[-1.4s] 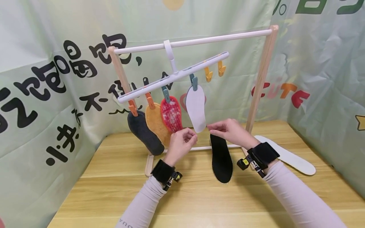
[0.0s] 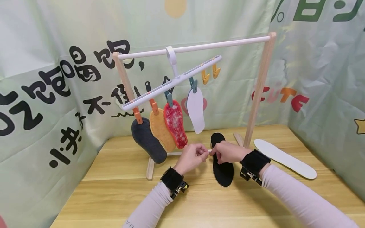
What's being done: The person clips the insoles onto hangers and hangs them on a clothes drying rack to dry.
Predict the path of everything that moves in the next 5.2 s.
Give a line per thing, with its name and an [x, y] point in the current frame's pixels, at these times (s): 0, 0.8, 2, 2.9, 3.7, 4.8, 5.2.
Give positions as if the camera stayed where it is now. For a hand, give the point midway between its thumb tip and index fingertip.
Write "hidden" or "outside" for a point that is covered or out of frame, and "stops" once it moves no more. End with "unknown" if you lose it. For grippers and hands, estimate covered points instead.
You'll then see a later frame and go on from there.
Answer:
black insole: [222, 162] [221, 162] [217, 159] [213, 157] [212, 157] [215, 147] [216, 145]
left hand: [211, 155] [212, 159] [214, 161] [209, 160] [207, 153] [202, 149] [203, 148]
right hand: [217, 160] [218, 160] [216, 155] [214, 152] [213, 150] [219, 141] [221, 140]

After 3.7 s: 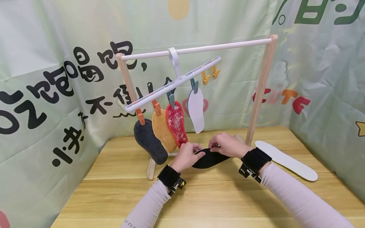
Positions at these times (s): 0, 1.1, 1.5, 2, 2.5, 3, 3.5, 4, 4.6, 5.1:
black insole: [213, 158] [216, 147] [217, 145] [215, 143] [213, 142] [210, 141] [208, 139] stops
left hand: [208, 153] [203, 150] [204, 149] [205, 147] stops
right hand: [214, 151] [221, 142] [222, 141] [221, 139] [221, 139] [220, 138] [219, 137] [218, 137] [217, 136] [217, 116]

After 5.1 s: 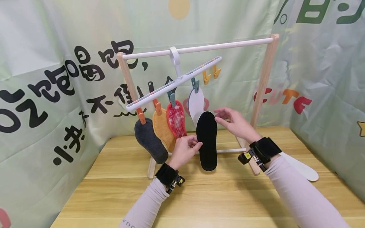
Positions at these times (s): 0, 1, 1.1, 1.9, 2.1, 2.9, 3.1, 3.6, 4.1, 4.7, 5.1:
black insole: [207, 141] [208, 141] [207, 141] [207, 141] [208, 141] [210, 139] [210, 138] [210, 134] [209, 130] [209, 128] [208, 127]
left hand: [204, 145] [204, 145] [204, 146] [204, 146] [205, 146] [205, 144] [206, 143] [206, 139] [205, 135] [205, 133] [204, 132]
right hand: [218, 116] [215, 86] [214, 84] [210, 77] [210, 75] [210, 83] [210, 85] [209, 86] [209, 86] [209, 86] [208, 89]

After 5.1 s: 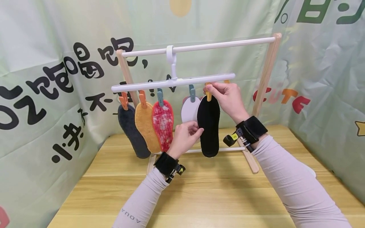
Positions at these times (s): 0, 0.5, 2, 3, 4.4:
black insole: [209, 126] [207, 126] [207, 107] stops
left hand: [204, 131] [204, 131] [204, 132] [209, 139] [218, 145]
right hand: [209, 88] [208, 88] [226, 91] [238, 115] [263, 138]

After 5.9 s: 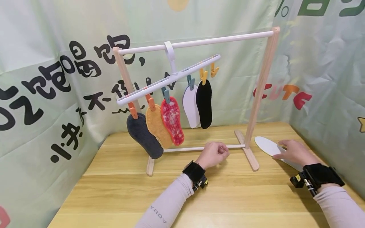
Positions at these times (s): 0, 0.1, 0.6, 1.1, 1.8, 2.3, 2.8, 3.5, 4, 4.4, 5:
white insole: [285, 156] [286, 157] [286, 157] [288, 164] [286, 171] [283, 178] [278, 180] [270, 176] [263, 172] [259, 169] [246, 163]
left hand: [233, 154] [233, 155] [237, 157] [239, 158] [238, 158] [240, 159] [241, 160] [244, 161] [244, 161] [242, 159] [237, 152]
right hand: [282, 151] [282, 152] [280, 155] [277, 157] [273, 161] [271, 167] [267, 169] [259, 164] [251, 162] [246, 160] [244, 151]

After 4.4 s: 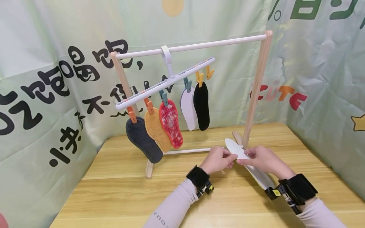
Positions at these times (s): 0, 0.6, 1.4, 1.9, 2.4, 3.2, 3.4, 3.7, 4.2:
white insole: [251, 165] [240, 158] [235, 150] [232, 144] [228, 139] [223, 132] [221, 129] [220, 128] [218, 126]
left hand: [240, 160] [235, 153] [231, 147] [229, 144] [225, 140] [220, 133] [218, 131] [216, 129] [214, 128]
right hand: [244, 160] [242, 152] [244, 144] [242, 138] [238, 134] [233, 121] [232, 113] [228, 100] [222, 85]

